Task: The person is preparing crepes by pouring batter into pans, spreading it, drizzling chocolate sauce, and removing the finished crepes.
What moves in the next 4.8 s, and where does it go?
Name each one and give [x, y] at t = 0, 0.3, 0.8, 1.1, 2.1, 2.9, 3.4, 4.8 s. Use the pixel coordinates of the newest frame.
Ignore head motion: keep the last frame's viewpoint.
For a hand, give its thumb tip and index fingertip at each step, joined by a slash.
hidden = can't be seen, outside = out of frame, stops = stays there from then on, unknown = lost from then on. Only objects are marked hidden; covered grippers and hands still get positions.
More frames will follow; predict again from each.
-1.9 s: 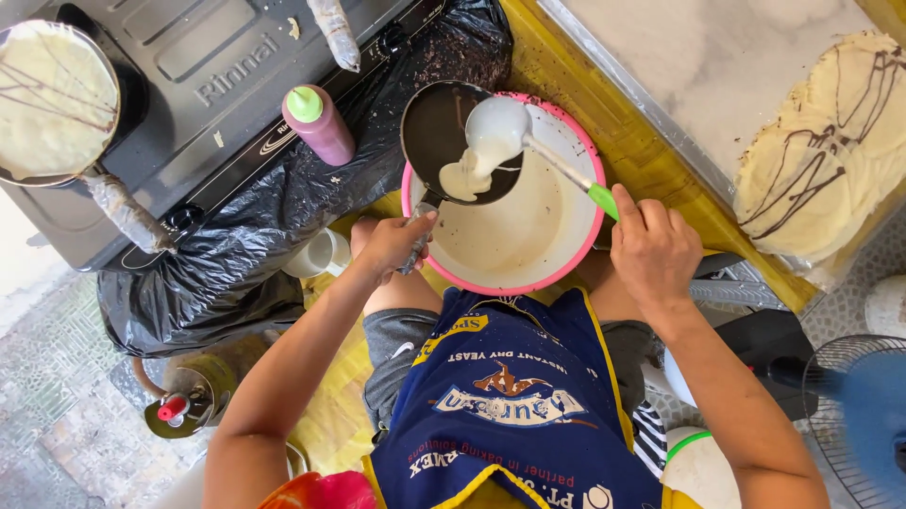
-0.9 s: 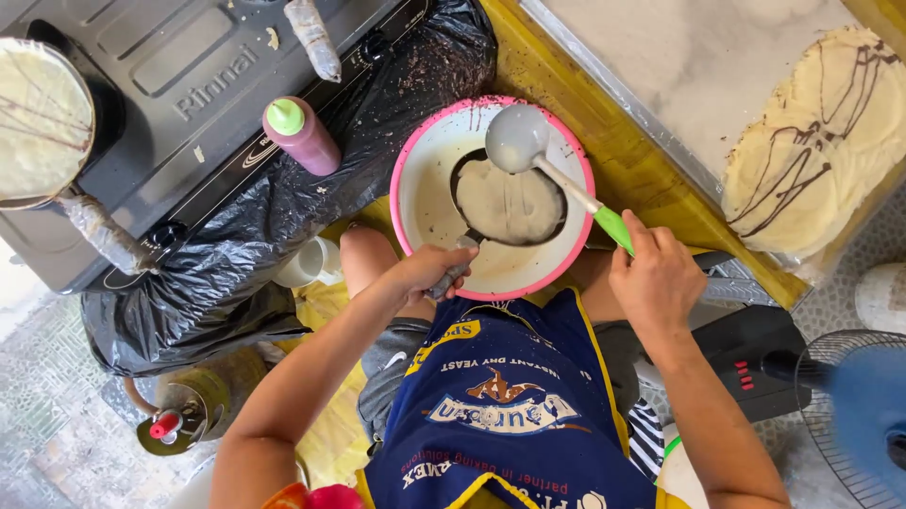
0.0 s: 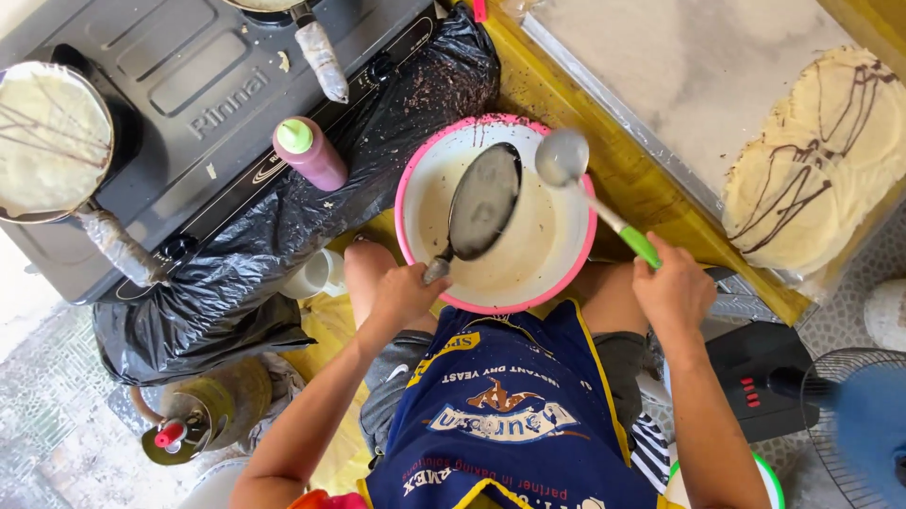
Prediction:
small black frying pan with wrapped handle: [484, 202] [499, 196] [485, 207] [479, 194] [74, 125] hidden hidden [40, 149]
small black frying pan with wrapped handle: [42, 141] [42, 141] [42, 141] [42, 141] outside outside [888, 90] [341, 213]
ladle with green handle: [595, 202] [549, 267] [535, 275] [542, 277] [565, 284] stops
chocolate sauce squeeze bottle with green cap: [310, 154] [310, 154] [310, 154] [310, 154] [310, 154] [310, 154] [310, 154] [449, 227]
crepe with chocolate stripes: [45, 141] [45, 141] [45, 141] [45, 141] outside [710, 87] [834, 124] [834, 124]
crepe with chocolate stripes: hidden hidden hidden hidden [77, 121] hidden hidden [43, 149]
left hand: [448, 281]/[426, 282] [425, 280]/[401, 282] [407, 274]/[412, 272] [435, 271]/[425, 279] [141, 226]/[167, 239] unknown
right hand: [639, 261]/[650, 237] [581, 292]/[574, 277] [568, 301]/[567, 283] [404, 272]/[398, 253] [455, 173]/[408, 153] [826, 225]/[880, 210] [850, 212]/outside [405, 253]/[434, 188]

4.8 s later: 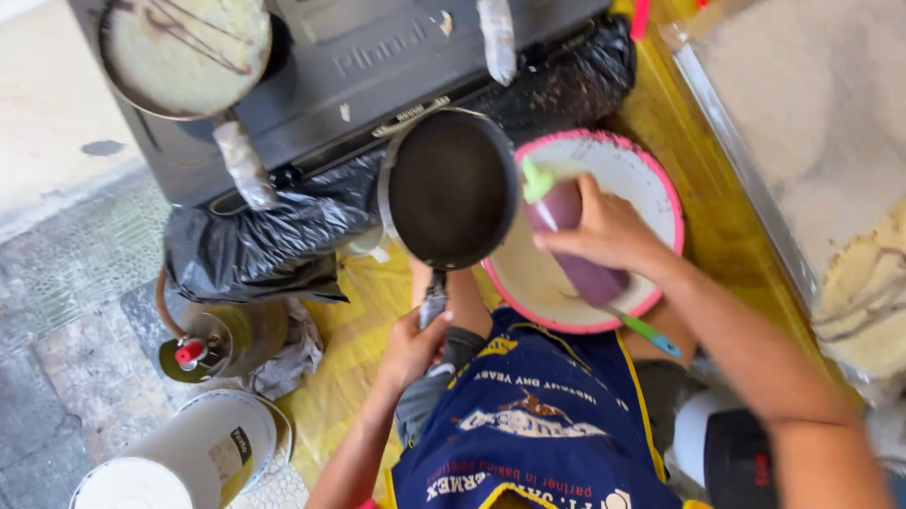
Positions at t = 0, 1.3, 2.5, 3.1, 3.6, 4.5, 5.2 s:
small black frying pan with wrapped handle: [449, 188] [218, 159] [586, 205] [563, 167] [567, 194] [578, 180] [656, 229]
ladle with green handle: [623, 318] [623, 318] [688, 285] [628, 274] [659, 276] [692, 220] [690, 256]
chocolate sauce squeeze bottle with green cap: [573, 238] [445, 123] stops
left hand: [449, 313]/[443, 332] [344, 316]/[352, 313] [517, 268]/[486, 272] [492, 263]/[458, 265] [498, 274]/[463, 278] [518, 252]/[513, 280] [593, 272]/[579, 299]
right hand: [528, 250]/[567, 194] [426, 152]/[460, 98] [765, 349]/[752, 316] [655, 307]/[654, 291] [720, 333]/[714, 304] [755, 304]/[763, 268] [746, 337]/[759, 310]

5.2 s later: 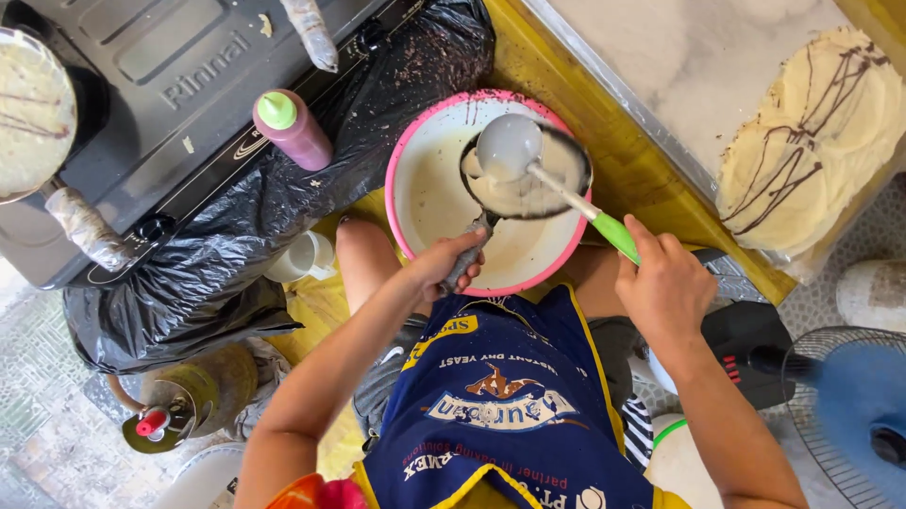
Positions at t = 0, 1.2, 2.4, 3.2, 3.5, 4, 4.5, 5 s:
small black frying pan with wrapped handle: [527, 173] [486, 184] [466, 190] outside outside outside stops
small black frying pan with wrapped handle: [310, 31] [310, 31] outside outside outside outside outside [7, 206]
ladle with green handle: [561, 189] [561, 239] hidden [564, 260] stops
crepe with chocolate stripes: hidden hidden outside [674, 29] outside [873, 98] [831, 101] [831, 101]
left hand: [482, 232]/[481, 261] [424, 263]/[396, 267] [438, 257]/[431, 280] outside/[330, 9] outside [377, 134]/[440, 168] [539, 238]/[509, 200] [251, 322]/[251, 325]
right hand: [630, 251]/[631, 222] [599, 275]/[598, 253] outside/[298, 17] [733, 167]/[685, 141] [826, 221]/[829, 199] [835, 206]/[896, 176] [522, 192]/[482, 215] [262, 159]/[296, 92]

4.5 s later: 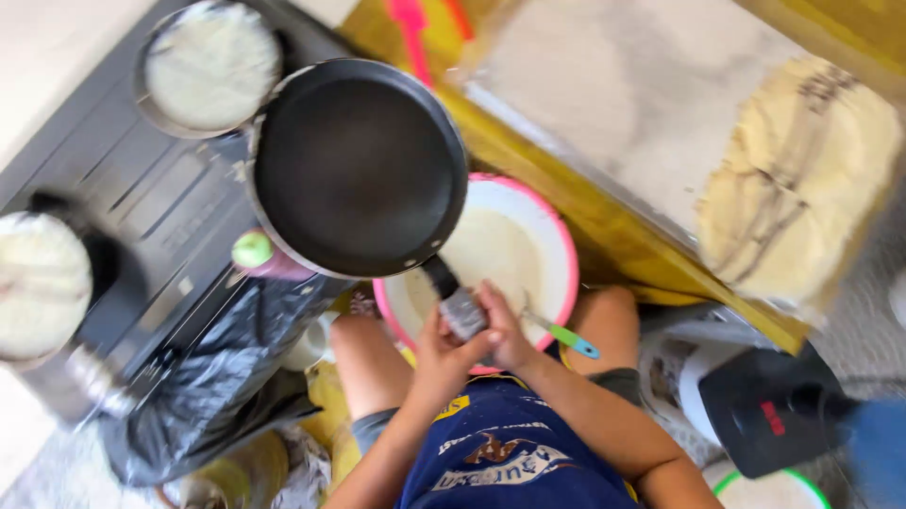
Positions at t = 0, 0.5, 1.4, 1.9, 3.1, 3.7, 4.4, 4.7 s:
small black frying pan with wrapped handle: [357, 168] [55, 389] [483, 291] [191, 316] [435, 269] [404, 252] [483, 264] [496, 290]
ladle with green handle: [555, 331] [555, 331] [555, 331] hidden [547, 300] [501, 248] [516, 292] [545, 277]
chocolate sauce squeeze bottle with green cap: [269, 256] [254, 257] [579, 314] [342, 248] [282, 254] stops
left hand: [499, 338]/[469, 299] [242, 452]/[244, 453] [473, 393]/[465, 398] [306, 421]/[304, 433] [404, 348]/[382, 355] [390, 328]/[397, 350] [460, 334]/[466, 357] [466, 364]/[459, 381]
right hand: [482, 288]/[448, 314] [243, 293]/[269, 226] [530, 340]/[563, 286] [328, 272]/[345, 218] [619, 334]/[612, 309] [580, 300]/[566, 273] [593, 346]/[584, 318] [602, 334]/[605, 304]

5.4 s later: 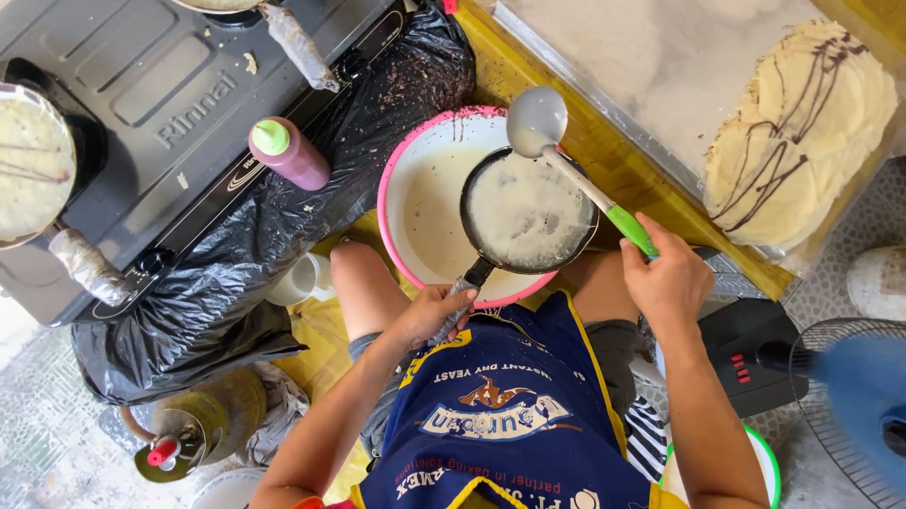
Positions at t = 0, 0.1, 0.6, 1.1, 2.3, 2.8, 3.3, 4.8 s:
small black frying pan with wrapped handle: [23, 165] [23, 165] [23, 165] [23, 165] outside [602, 130] [839, 97] [228, 221]
small black frying pan with wrapped handle: [528, 209] [523, 208] [464, 195] [471, 209] [95, 110] outside stops
ladle with green handle: [580, 180] [589, 187] [546, 249] [532, 266] [551, 271] stops
chocolate sauce squeeze bottle with green cap: [289, 154] [289, 154] [289, 154] [289, 154] [289, 154] [289, 154] [289, 154] [329, 152]
crepe with chocolate stripes: [27, 165] [27, 165] [27, 165] [27, 165] outside [602, 128] hidden hidden
left hand: [476, 291]/[469, 311] [472, 290]/[467, 309] [416, 286]/[390, 286] [406, 276]/[404, 277] [166, 236]/[198, 249] [49, 271]/[125, 248] [261, 307]/[327, 321] [299, 344]/[297, 360]
right hand: [628, 244]/[641, 218] [633, 248]/[647, 224] [582, 281]/[580, 262] [561, 283]/[555, 275] [239, 156]/[185, 154] [660, 282]/[613, 252] [800, 215]/[859, 187] [303, 172]/[333, 117]

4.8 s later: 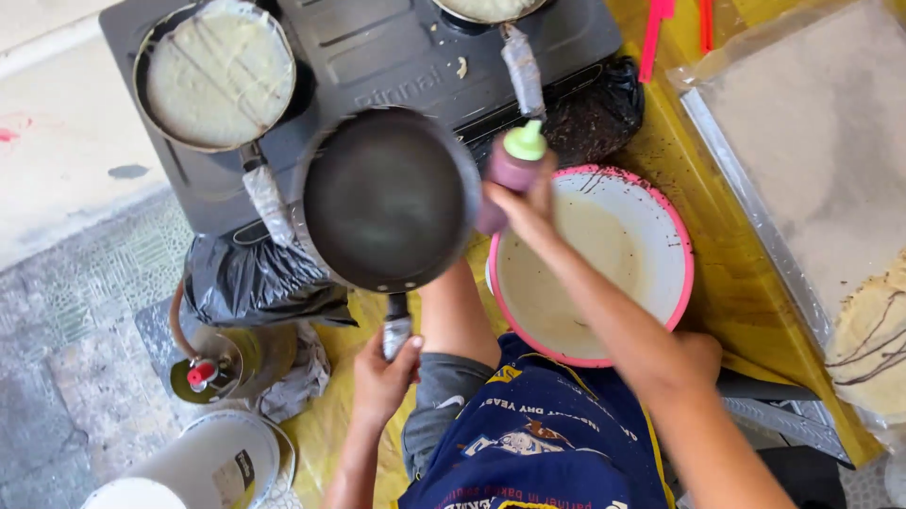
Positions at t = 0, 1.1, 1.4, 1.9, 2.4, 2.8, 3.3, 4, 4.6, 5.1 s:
small black frying pan with wrapped handle: [388, 199] [604, 234] [322, 189] [551, 243] [585, 250] [594, 242] [582, 228] [636, 279] [662, 280] [621, 251]
ladle with green handle: [641, 352] [641, 352] [635, 346] [626, 338] [690, 328] [672, 297] [704, 258] [702, 292] [714, 297] [660, 327]
chocolate sauce squeeze bottle with green cap: [511, 175] [721, 274] [483, 162] [463, 159] stops
left hand: [418, 338]/[410, 352] [545, 344]/[541, 332] [391, 335]/[384, 337] [501, 345]/[475, 343] [515, 305]/[490, 296] [542, 302]/[521, 313] [530, 302]/[529, 324] [587, 326]/[567, 341] [587, 353]/[569, 358] [532, 309]/[513, 303]
right hand: [484, 185]/[529, 146] [701, 262]/[721, 226] [462, 187]/[495, 141] [633, 335]/[632, 336] [751, 376]/[755, 364] [730, 367]/[735, 337] [761, 340]/[766, 310] [741, 372]/[757, 345] [745, 376]/[764, 352] [688, 373]/[687, 352]

